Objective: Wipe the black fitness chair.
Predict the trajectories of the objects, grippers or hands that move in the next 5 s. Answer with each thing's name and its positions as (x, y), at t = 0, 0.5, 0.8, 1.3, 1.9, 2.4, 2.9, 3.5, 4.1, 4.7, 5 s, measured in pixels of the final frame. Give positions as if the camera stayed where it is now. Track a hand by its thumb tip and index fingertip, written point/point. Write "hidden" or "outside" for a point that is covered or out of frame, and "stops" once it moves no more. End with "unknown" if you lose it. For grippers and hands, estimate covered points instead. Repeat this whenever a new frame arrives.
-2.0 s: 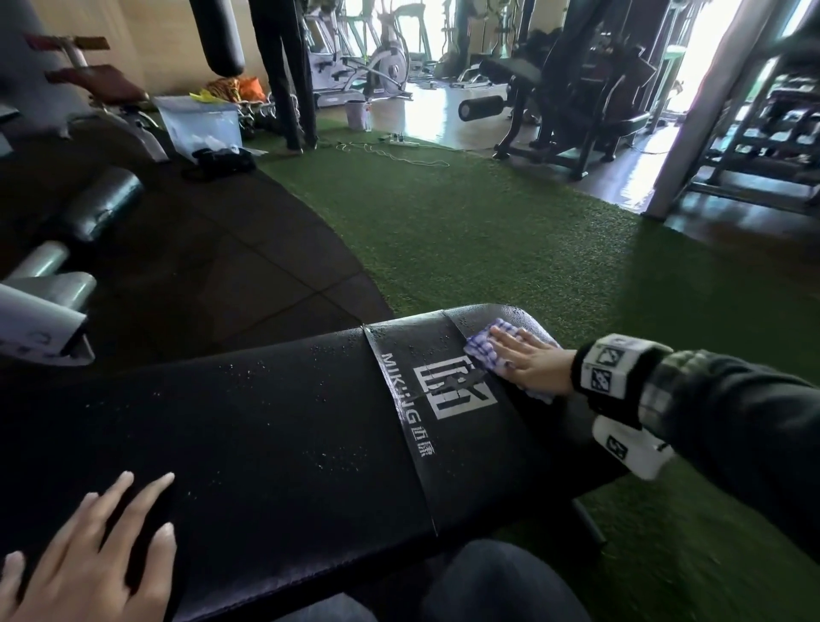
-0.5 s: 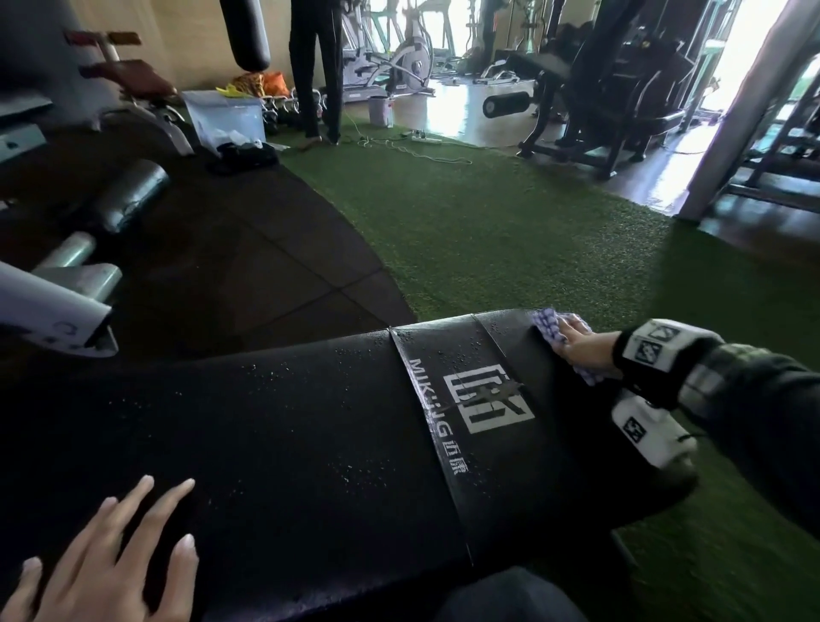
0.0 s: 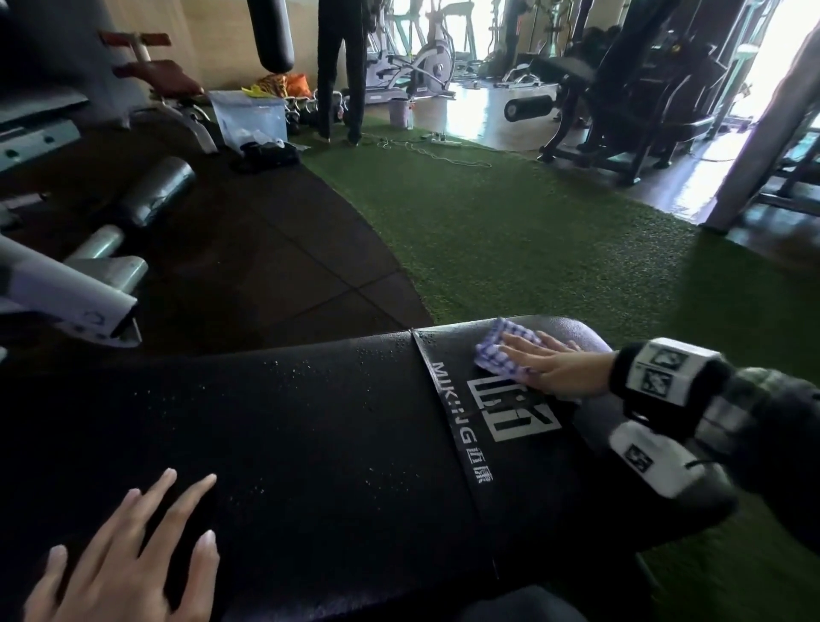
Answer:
purple and white checkered cloth: (515, 353) (498, 339) (547, 327) (538, 357) (525, 418) (485, 409) (483, 395) (486, 446) (474, 475) (480, 462) (494, 496)
right hand: (529, 363)/(512, 337) (502, 362)/(480, 336) (552, 341)/(541, 312) (546, 383)/(521, 351) (546, 454)/(503, 415) (503, 447)/(457, 415) (494, 428)/(452, 403) (479, 490)/(433, 455) (452, 532)/(429, 482) (460, 523)/(448, 475) (490, 542)/(454, 482)

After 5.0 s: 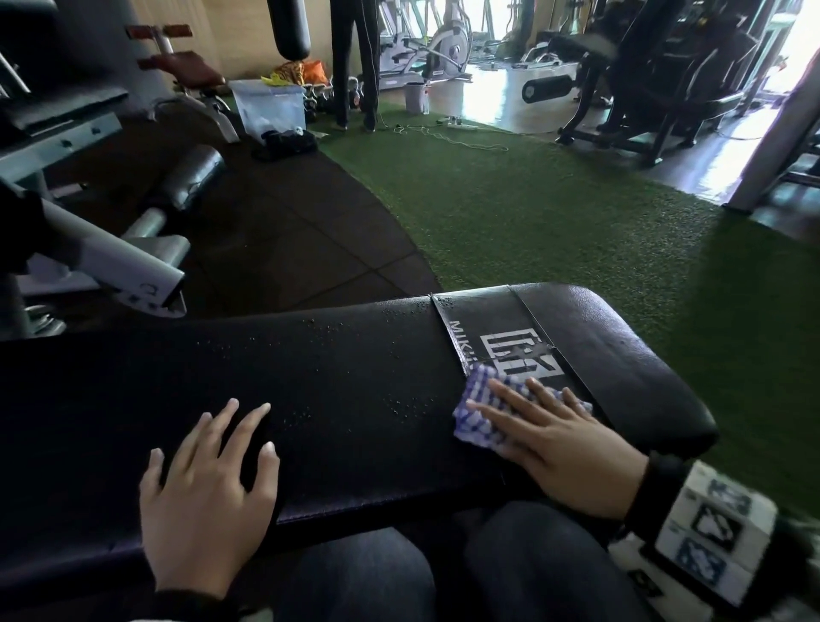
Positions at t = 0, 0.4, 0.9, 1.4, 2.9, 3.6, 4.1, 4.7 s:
purple and white checkered cloth: (502, 410) (480, 318) (427, 316) (424, 313) (442, 338) (386, 411) (404, 425) (412, 485)
right hand: (498, 441)/(469, 403) (468, 328)/(465, 304) (426, 333)/(410, 313) (425, 334)/(404, 319) (447, 362)/(409, 343) (385, 445)/(343, 425) (404, 465)/(353, 428) (416, 556)/(354, 505)

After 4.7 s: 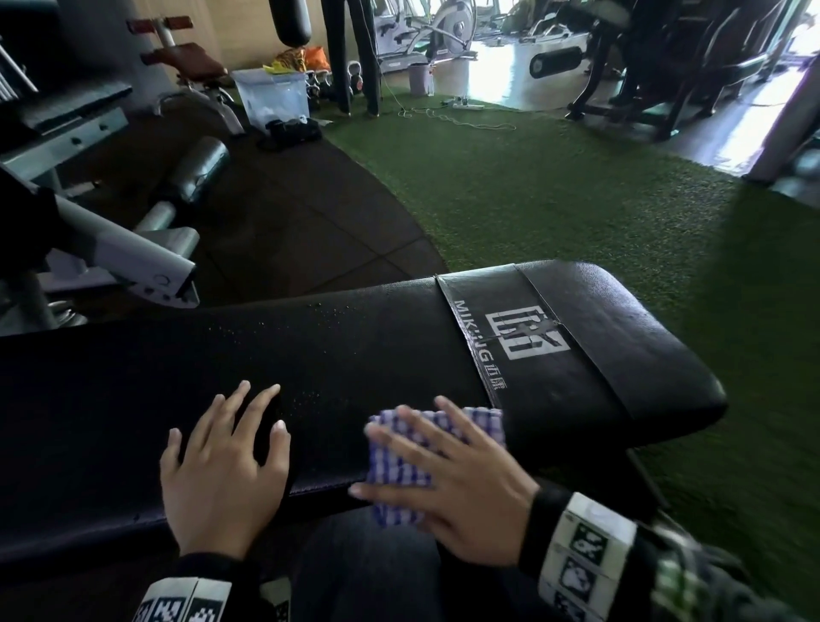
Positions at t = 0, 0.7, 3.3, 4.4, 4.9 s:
purple and white checkered cloth: (420, 459) (476, 454) hidden hidden hidden
right hand: (426, 526)/(364, 479) (483, 487)/(424, 477) unknown

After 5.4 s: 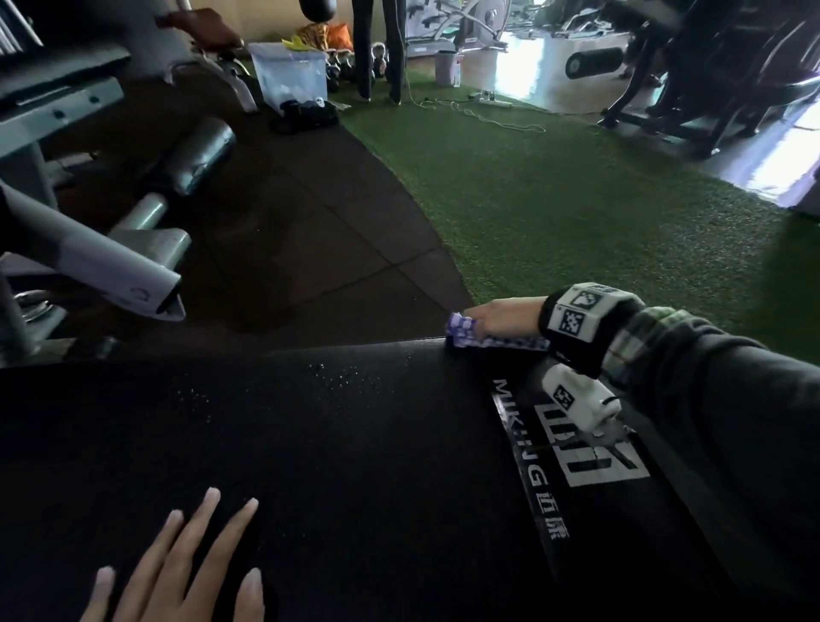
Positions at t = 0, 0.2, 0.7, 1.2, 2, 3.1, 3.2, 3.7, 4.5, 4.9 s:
purple and white checkered cloth: (484, 335) (419, 343) (420, 351) (367, 415) (356, 359) (353, 576) (379, 508) (356, 587) outside outside
left hand: (257, 558)/(269, 498) (249, 564)/(253, 511) (179, 587)/(192, 517) (180, 587)/(192, 521) (180, 589)/(190, 522) (122, 596)/(142, 524) (123, 596)/(144, 525) (123, 594)/(142, 524) (111, 600)/(133, 527) (104, 594)/(136, 522)
right hand: (478, 337)/(471, 343) (422, 338)/(401, 326) (421, 356)/(399, 331) (377, 434)/(335, 408) (356, 371)/(325, 349) (380, 607)/(312, 610) (399, 531)/(335, 528) (389, 606)/outside outside outside

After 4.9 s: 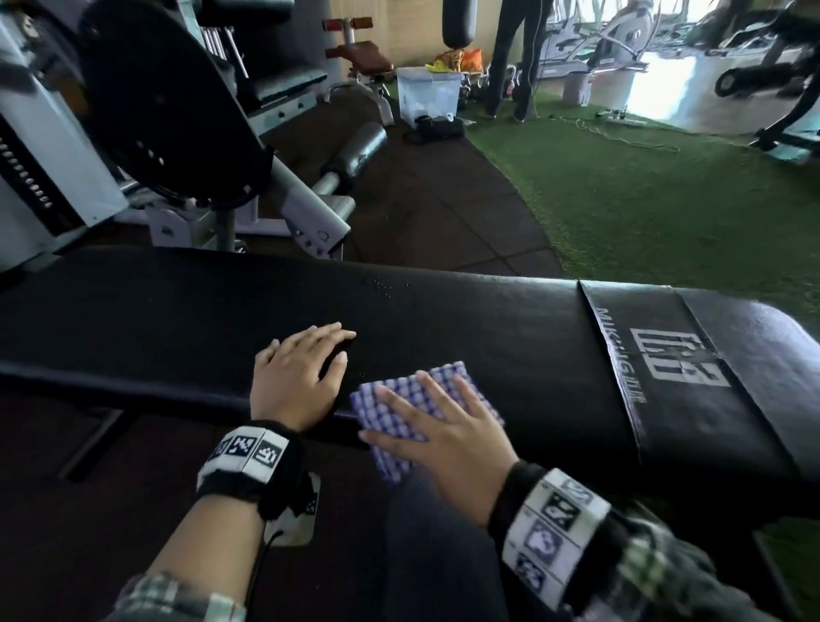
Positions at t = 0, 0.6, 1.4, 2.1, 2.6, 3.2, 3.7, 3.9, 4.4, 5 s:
purple and white checkered cloth: (418, 415) (406, 416) (398, 405) (431, 302) (355, 270) (341, 271) (369, 269) (319, 290) (351, 298) (352, 322)
left hand: (342, 354)/(352, 332) (336, 352)/(353, 331) (337, 350)/(355, 328) (246, 322)/(267, 302) (245, 327)/(262, 305) (246, 326)/(261, 304) (245, 325)/(260, 303) stops
right hand: (439, 471)/(391, 447) (387, 450)/(346, 428) (390, 448)/(363, 419) (405, 310)/(413, 284) (342, 276)/(343, 263) (331, 278)/(324, 262) (361, 273)/(354, 257) (312, 304)/(292, 292) (345, 311)/(323, 295) (355, 333)/(319, 323)

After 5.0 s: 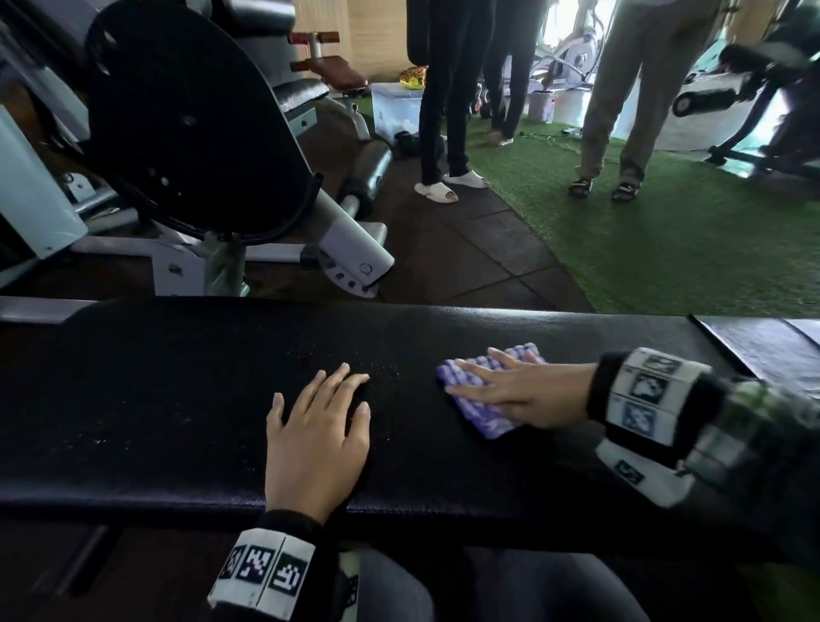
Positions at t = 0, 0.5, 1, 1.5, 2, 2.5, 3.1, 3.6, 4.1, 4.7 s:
purple and white checkered cloth: (492, 389) (530, 412) (545, 504) (443, 499) (414, 498) (493, 484) (425, 415) (439, 439) (392, 463) (375, 465)
left hand: (362, 401)/(365, 367) (364, 402)/(365, 367) (361, 414)/(364, 393) (333, 443)/(349, 404) (331, 441)/(347, 404) (320, 441)/(333, 403) (256, 430)/(272, 389) (249, 428)/(271, 388) (244, 424)/(265, 387) (242, 424)/(266, 388)
right hand: (498, 402)/(447, 391) (552, 423)/(491, 403) (557, 550)/(501, 530) (455, 555)/(393, 533) (421, 573)/(363, 536) (469, 516)/(438, 468) (381, 432)/(387, 393) (419, 472)/(406, 437) (377, 503)/(356, 461) (373, 497)/(329, 462)

